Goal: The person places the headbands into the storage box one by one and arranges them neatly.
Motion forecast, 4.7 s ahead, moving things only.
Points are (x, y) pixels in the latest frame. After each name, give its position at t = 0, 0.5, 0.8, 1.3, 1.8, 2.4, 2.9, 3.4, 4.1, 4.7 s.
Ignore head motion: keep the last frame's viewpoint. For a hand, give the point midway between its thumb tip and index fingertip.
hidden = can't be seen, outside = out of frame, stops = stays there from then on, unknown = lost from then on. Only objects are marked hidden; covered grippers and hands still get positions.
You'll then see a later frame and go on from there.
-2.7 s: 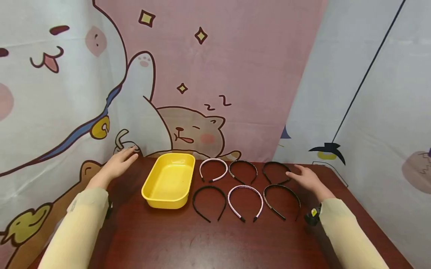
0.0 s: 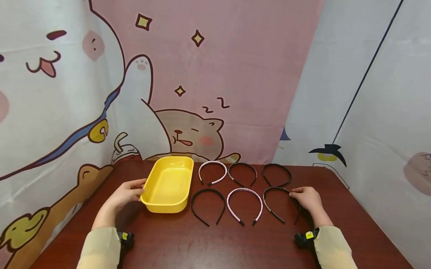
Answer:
black headband with metallic side decorations: (277, 188) (277, 186) (277, 187) (278, 187) (277, 186) (279, 177) (276, 172) (274, 165) (259, 159) (248, 156)
right hand: (297, 193) (298, 194) (298, 194) (297, 194) (297, 193) (299, 184) (295, 178) (292, 171) (277, 165) (265, 162)

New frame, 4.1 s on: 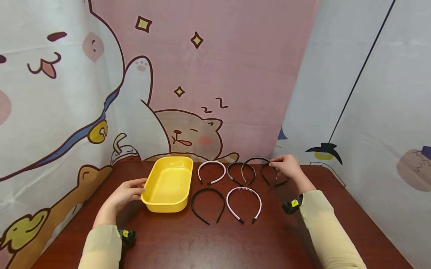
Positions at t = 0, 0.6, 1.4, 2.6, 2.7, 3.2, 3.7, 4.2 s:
black headband with metallic side decorations: (257, 158) (247, 155) (232, 149) (210, 147) (208, 148) (201, 148) (192, 151) (184, 153)
right hand: (276, 164) (263, 161) (249, 154) (226, 152) (223, 153) (217, 153) (208, 155) (201, 158)

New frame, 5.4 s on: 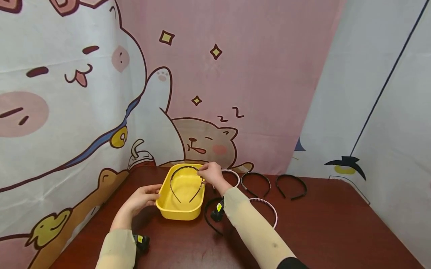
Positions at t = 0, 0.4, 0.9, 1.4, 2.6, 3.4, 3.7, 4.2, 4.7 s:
black headband with metallic side decorations: (187, 166) (183, 167) (184, 169) (192, 179) stops
right hand: (202, 173) (199, 174) (199, 175) (200, 175) (237, 175) (271, 191) (275, 196) (278, 201) (275, 205)

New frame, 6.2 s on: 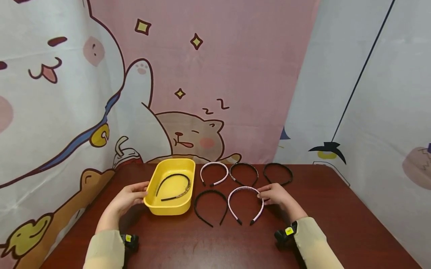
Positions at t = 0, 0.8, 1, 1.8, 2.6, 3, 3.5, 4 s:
pink toothed headband: (245, 188) (246, 179) (245, 175) (238, 164) (221, 156) (214, 152) (206, 151) (198, 148)
right hand: (262, 195) (264, 188) (263, 183) (255, 173) (239, 166) (231, 163) (223, 162) (215, 160)

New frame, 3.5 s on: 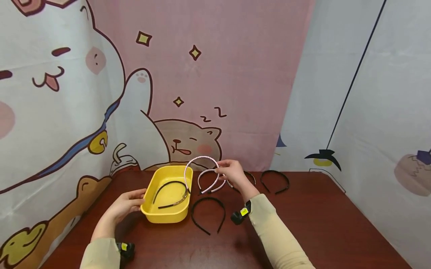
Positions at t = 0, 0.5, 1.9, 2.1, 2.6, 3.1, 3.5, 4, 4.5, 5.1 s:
pink toothed headband: (203, 157) (196, 155) (179, 155) (178, 157) (172, 162) (172, 164) (171, 167) (172, 172) (179, 179) (179, 179)
right hand: (220, 168) (213, 167) (196, 167) (194, 169) (188, 173) (186, 176) (184, 178) (184, 180) (192, 177) (212, 182)

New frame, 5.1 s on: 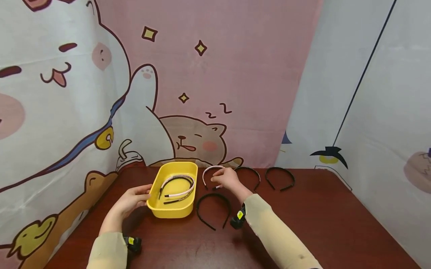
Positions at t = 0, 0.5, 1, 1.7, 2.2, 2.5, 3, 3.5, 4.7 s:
right hand: (217, 179) (226, 190) (227, 193) (227, 196) (227, 198) (227, 198) stops

